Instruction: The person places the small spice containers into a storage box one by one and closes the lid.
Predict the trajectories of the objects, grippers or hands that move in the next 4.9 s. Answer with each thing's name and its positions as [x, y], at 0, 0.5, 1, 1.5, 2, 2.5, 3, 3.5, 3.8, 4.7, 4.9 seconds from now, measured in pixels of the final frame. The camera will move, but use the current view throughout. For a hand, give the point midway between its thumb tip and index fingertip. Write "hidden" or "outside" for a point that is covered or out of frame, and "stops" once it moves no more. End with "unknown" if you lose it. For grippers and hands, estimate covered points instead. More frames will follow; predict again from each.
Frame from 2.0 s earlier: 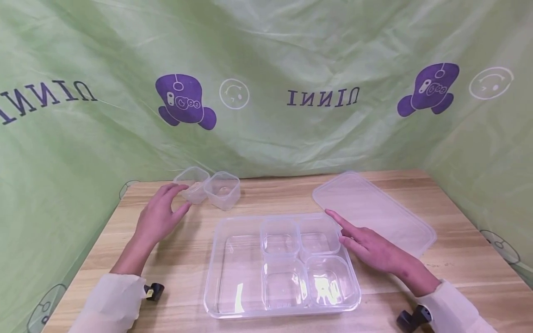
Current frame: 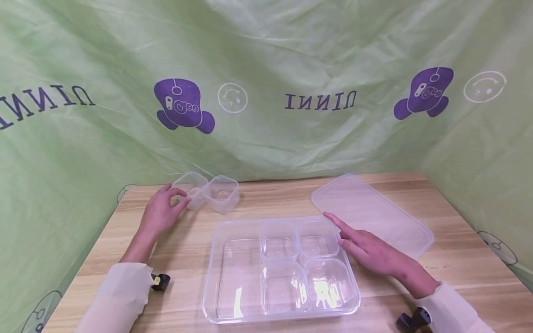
small clear square container: [192, 191] [191, 193] [188, 192] [184, 190] [182, 185] [190, 182] [206, 192] [223, 213] [228, 220] [237, 235] [238, 238]
left hand: [185, 199] [184, 203] [182, 205] [176, 204] [172, 201] [178, 203] [189, 215] [204, 236] [207, 243] [217, 254] [219, 255]

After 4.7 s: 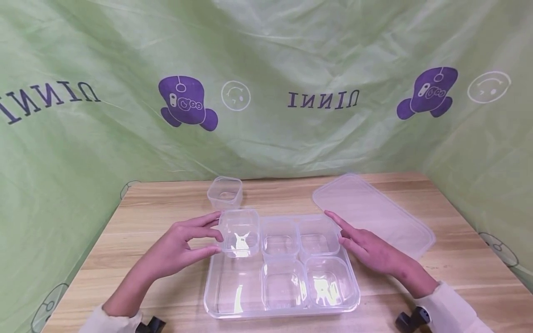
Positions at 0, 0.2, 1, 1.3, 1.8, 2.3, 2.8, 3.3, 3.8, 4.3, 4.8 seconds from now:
small clear square container: [239, 232] [240, 235] [241, 239] [241, 239] [242, 240] stops

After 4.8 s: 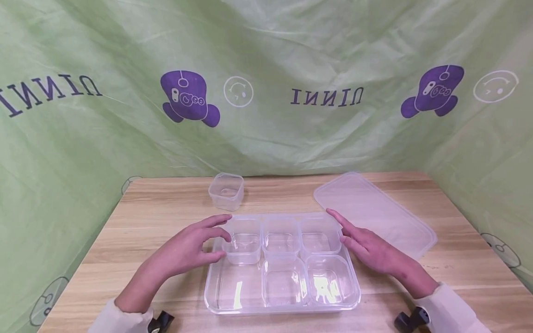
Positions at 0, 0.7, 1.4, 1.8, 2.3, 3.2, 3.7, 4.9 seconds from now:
left hand: [225, 250] [231, 245] [221, 212] [214, 200] [212, 195] [215, 197] stops

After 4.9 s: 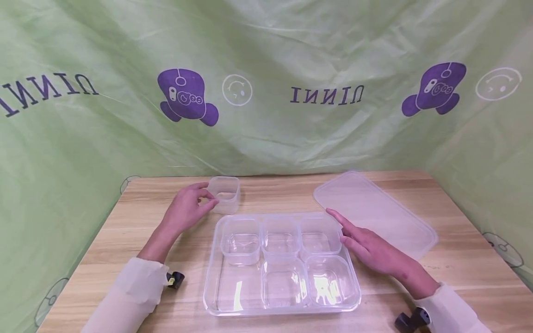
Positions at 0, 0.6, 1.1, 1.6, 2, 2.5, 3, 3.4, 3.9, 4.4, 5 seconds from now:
small clear square container: [224, 194] [219, 196] [214, 194] [212, 190] [211, 189] [216, 195] [225, 218] [233, 236] [238, 268] [236, 276] [235, 278]
left hand: [214, 202] [209, 204] [204, 203] [202, 199] [199, 201] [201, 211] [208, 239] [215, 258] [213, 285] [207, 283] [208, 279]

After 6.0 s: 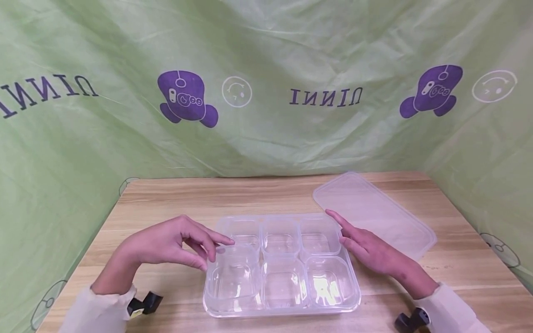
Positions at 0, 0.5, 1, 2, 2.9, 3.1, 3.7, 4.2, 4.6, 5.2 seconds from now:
small clear square container: [232, 277] [236, 282] [237, 284] stops
left hand: [207, 269] [215, 273] [218, 273] [228, 270] [235, 270] [235, 273] [235, 274] [228, 238] [223, 228] [226, 233]

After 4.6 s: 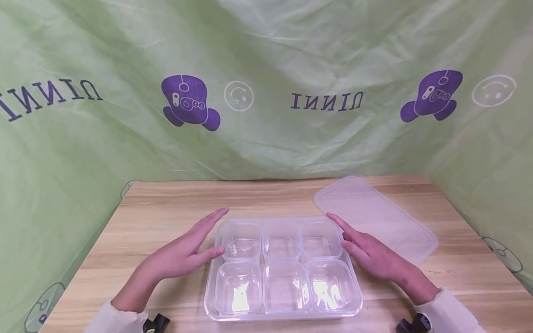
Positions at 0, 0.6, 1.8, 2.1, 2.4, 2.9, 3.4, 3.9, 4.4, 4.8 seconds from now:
left hand: [224, 229] [227, 235] [223, 237] [221, 240] stops
right hand: [338, 229] [338, 229] [339, 229] [352, 224] [369, 220] [396, 212] [402, 211] [403, 209] [407, 211] [405, 201]

